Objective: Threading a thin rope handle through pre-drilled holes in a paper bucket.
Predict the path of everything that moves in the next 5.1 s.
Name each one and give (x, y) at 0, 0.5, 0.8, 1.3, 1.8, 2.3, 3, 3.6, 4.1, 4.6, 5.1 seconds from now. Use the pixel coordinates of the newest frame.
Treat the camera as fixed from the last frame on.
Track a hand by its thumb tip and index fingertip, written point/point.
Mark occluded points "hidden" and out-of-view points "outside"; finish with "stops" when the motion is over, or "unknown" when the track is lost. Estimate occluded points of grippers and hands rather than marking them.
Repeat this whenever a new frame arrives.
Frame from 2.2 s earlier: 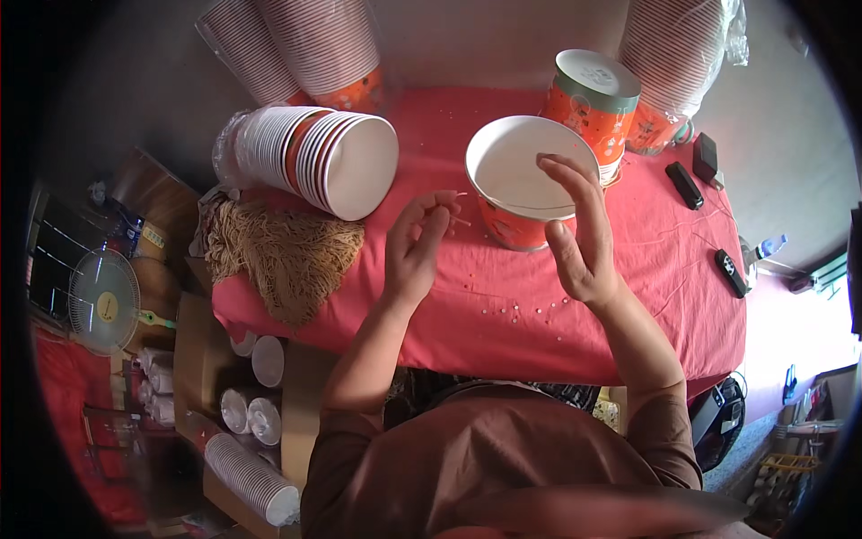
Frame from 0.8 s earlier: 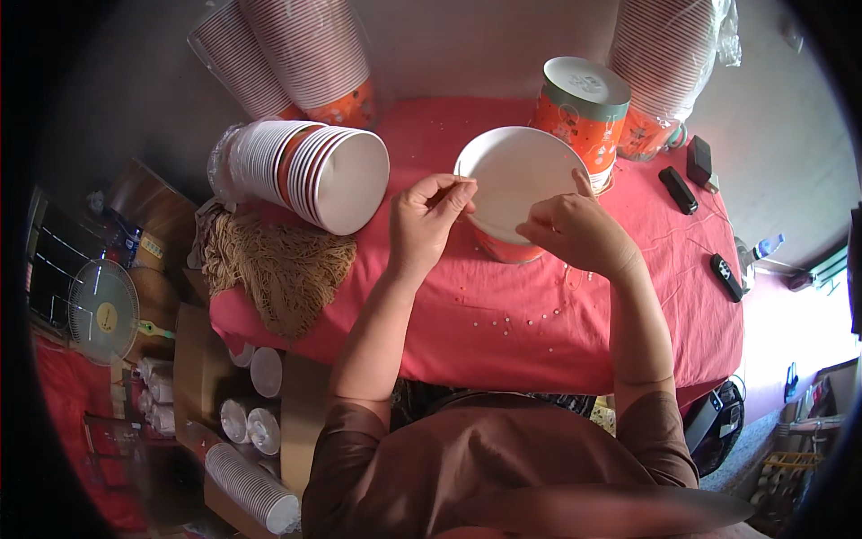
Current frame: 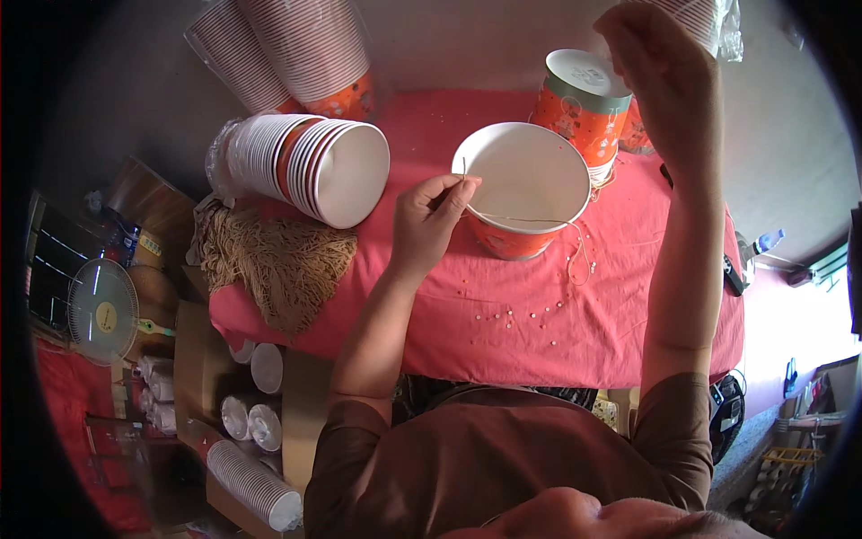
thin tan rope: (539, 221) (533, 222) (515, 220) (505, 206) (485, 206) (489, 198) (481, 202) (493, 191) (493, 211) stops
left hand: (470, 183)/(475, 181) (465, 193)/(470, 190) (459, 188)/(467, 181) (466, 198)/(474, 188) (479, 215)/(481, 203) (469, 211)/(478, 211) (469, 213)/(479, 222) (468, 206)/(472, 208) (468, 216)/(473, 216) (478, 222)/(473, 218) (482, 227)/(477, 218)
right hand: (612, 33)/(603, 28) (552, 113)/(554, 113) (527, 215)/(527, 196) (527, 207)/(511, 194) (496, 205)/(482, 199) (503, 184)/(499, 179) (496, 219)/(489, 200) (516, 197)/(518, 192) (518, 218)/(523, 215) (512, 218)/(520, 217) (496, 227)/(506, 221)

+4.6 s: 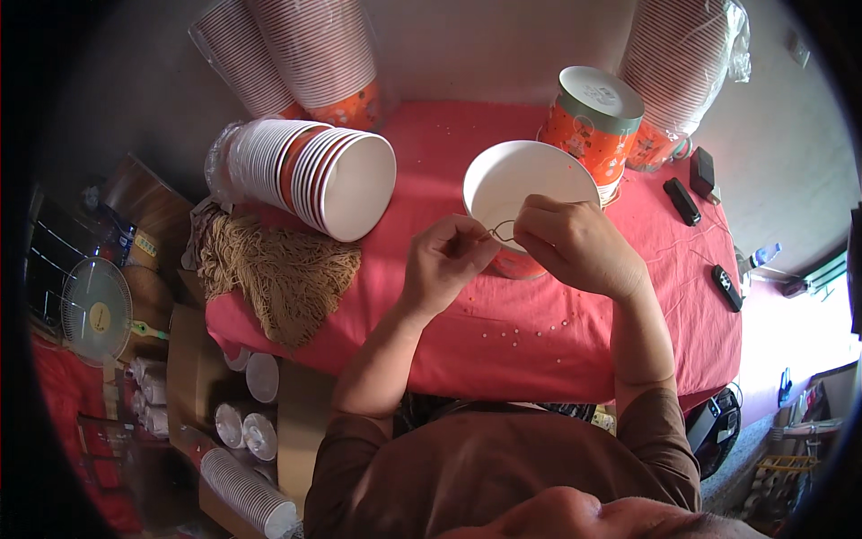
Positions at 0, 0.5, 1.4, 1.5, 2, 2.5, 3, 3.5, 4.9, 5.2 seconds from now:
thin tan rope: (504, 232) (501, 234) (503, 230) (501, 231) (499, 231) (501, 231) (508, 231) (487, 236) (501, 221) (510, 222)
left hand: (490, 242)/(484, 237) (493, 246)/(489, 238) (487, 235)/(492, 236) (486, 234)/(489, 237) (482, 234)/(478, 223) (481, 234)/(483, 229) (475, 227)/(483, 229) (478, 231)/(486, 231) (473, 229)/(479, 227) (490, 244)/(489, 246)
right hand: (526, 239)/(533, 238) (509, 248)/(519, 242) (508, 236)/(506, 225) (505, 238)/(504, 227) (504, 237)/(503, 228) (505, 238)/(502, 228) (508, 231)/(511, 219) (495, 248)/(495, 229) (522, 220)/(527, 207) (526, 211)/(532, 201)

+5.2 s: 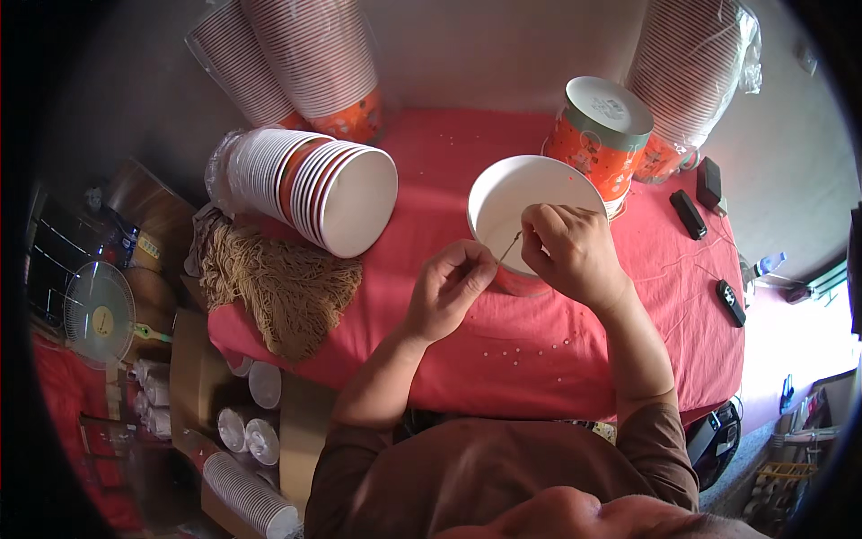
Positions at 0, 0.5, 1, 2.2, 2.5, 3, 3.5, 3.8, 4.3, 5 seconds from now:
orange paper bucket: (533, 222) (533, 222) (533, 222) (537, 228) (511, 236) (505, 222) stops
thin tan rope: (512, 245) (499, 273) (508, 269) (560, 230) (543, 215) (555, 193) (497, 221) (505, 218) (529, 221) (484, 224)
left hand: (491, 268)/(491, 269) (498, 279)/(501, 267) (493, 268)/(491, 263) (506, 271)/(503, 259) (411, 217)/(415, 206) (484, 276)/(490, 273) (515, 318)/(519, 282) (485, 290)/(493, 293) (471, 265)/(476, 268) (499, 282)/(496, 275)
right hand: (529, 234)/(536, 224) (510, 284)/(512, 270) (535, 271)/(529, 269) (652, 214)/(638, 189) (644, 212)/(619, 190) (630, 229)/(603, 202) (507, 311)/(479, 278) (525, 265)/(513, 240) (582, 198)/(573, 179) (519, 287)/(511, 273)

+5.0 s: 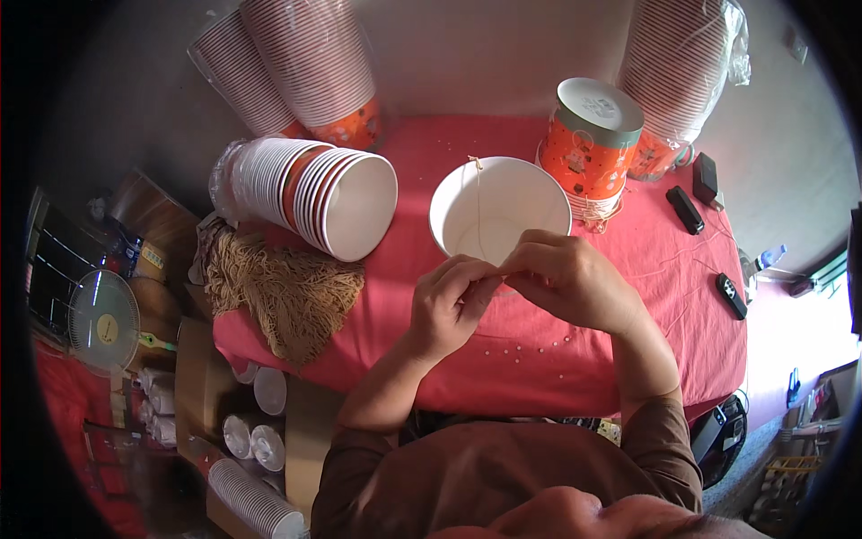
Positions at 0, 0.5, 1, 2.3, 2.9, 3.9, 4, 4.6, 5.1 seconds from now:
orange paper bucket: (500, 221) (510, 210) (530, 202) (551, 236) stops
thin tan rope: (480, 222) (508, 206) (527, 192) (571, 218) (526, 260) (516, 248) (515, 248) (508, 246) (517, 250)
left hand: (496, 279)/(493, 272) (500, 277)/(499, 266) (489, 283)/(502, 269) (495, 277)/(491, 266) (437, 232)/(443, 226) (497, 246)/(501, 245) (491, 238)/(497, 240) (493, 240)/(498, 241) (494, 249)/(500, 248)
right hand: (515, 282)/(507, 268) (539, 251)/(545, 245) (536, 267)/(539, 261) (518, 288)/(521, 276) (549, 254)/(550, 247) (532, 243)/(532, 228) (527, 258)/(527, 240) (520, 254)/(527, 243) (541, 254)/(547, 248)

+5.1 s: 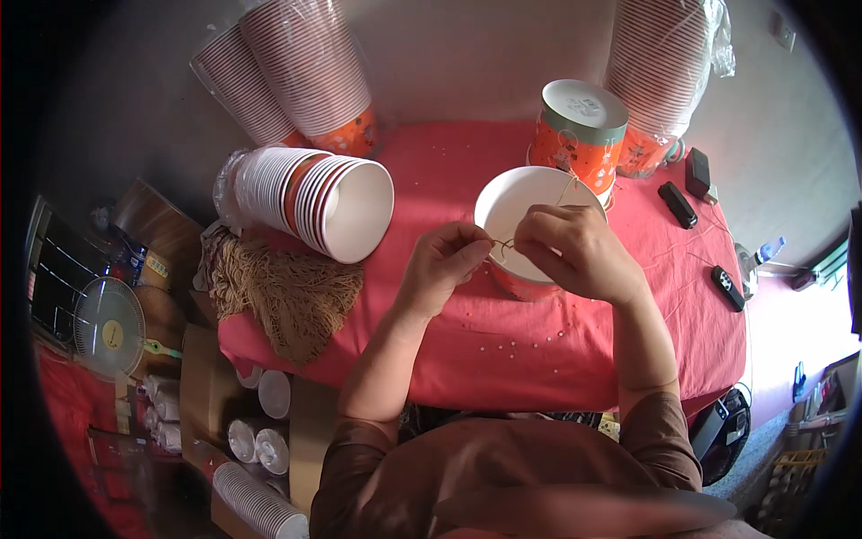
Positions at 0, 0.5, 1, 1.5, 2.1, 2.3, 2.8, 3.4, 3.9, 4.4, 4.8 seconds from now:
thin tan rope: (505, 245) (505, 254) (508, 253) (557, 201) (550, 200) (549, 199) (503, 242) (506, 238) (556, 199) (558, 196) (544, 215)
left hand: (483, 245)/(490, 245) (494, 254)/(497, 245) (493, 255)/(491, 247) (492, 250)/(489, 248) (476, 239)/(482, 241) (472, 237)/(481, 237) (479, 239)/(484, 236) (480, 244)/(477, 246) (496, 259)/(494, 249) (481, 255)/(483, 248) (490, 261)/(491, 255)
right hand: (527, 247)/(531, 241) (511, 252)/(516, 243) (509, 252)/(508, 243) (506, 246)/(511, 244) (498, 254)/(497, 241) (499, 250)/(494, 236) (507, 243)/(509, 235) (525, 232)/(525, 228) (508, 264)/(515, 250) (518, 256)/(514, 236) (587, 183)/(595, 175)

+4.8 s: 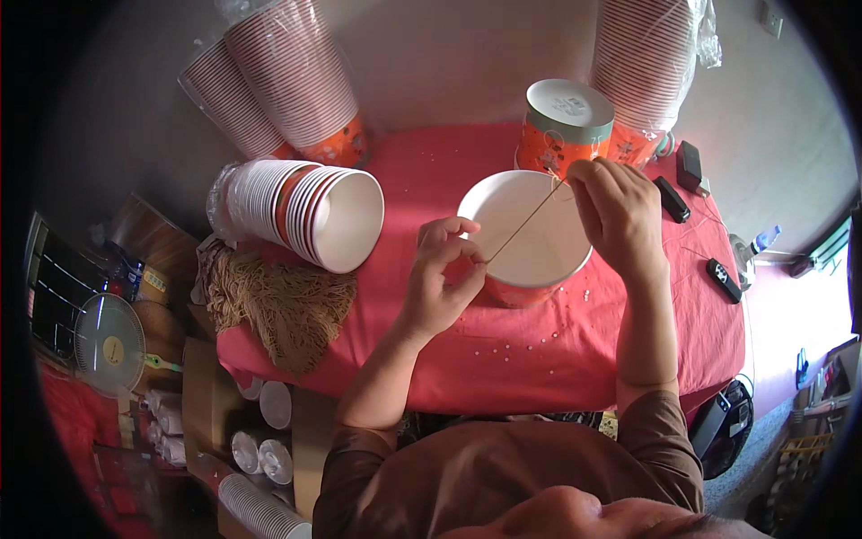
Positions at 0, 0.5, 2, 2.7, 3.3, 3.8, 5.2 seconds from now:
orange paper bucket: (523, 237) (530, 233) (569, 121) (568, 137) (558, 138) stops
thin tan rope: (531, 217) (537, 215) (560, 190) (560, 190) (560, 190) (560, 190) hidden
orange paper bucket: (346, 221) (346, 221) (346, 221) (346, 221) (340, 224) (354, 213) (478, 226)
left hand: (479, 265)/(479, 260) (486, 282)/(480, 265) (477, 250)/(473, 243) (480, 248)/(475, 238) (320, 217)/(312, 215) (328, 225)/(323, 218) (397, 235)/(404, 207)
right hand: (572, 183)/(578, 174) (579, 174)/(586, 171) (602, 74)/(608, 93) (608, 97)/(609, 116) (599, 107)/(600, 93) (704, 388)/(680, 378) (533, 275)/(522, 248)

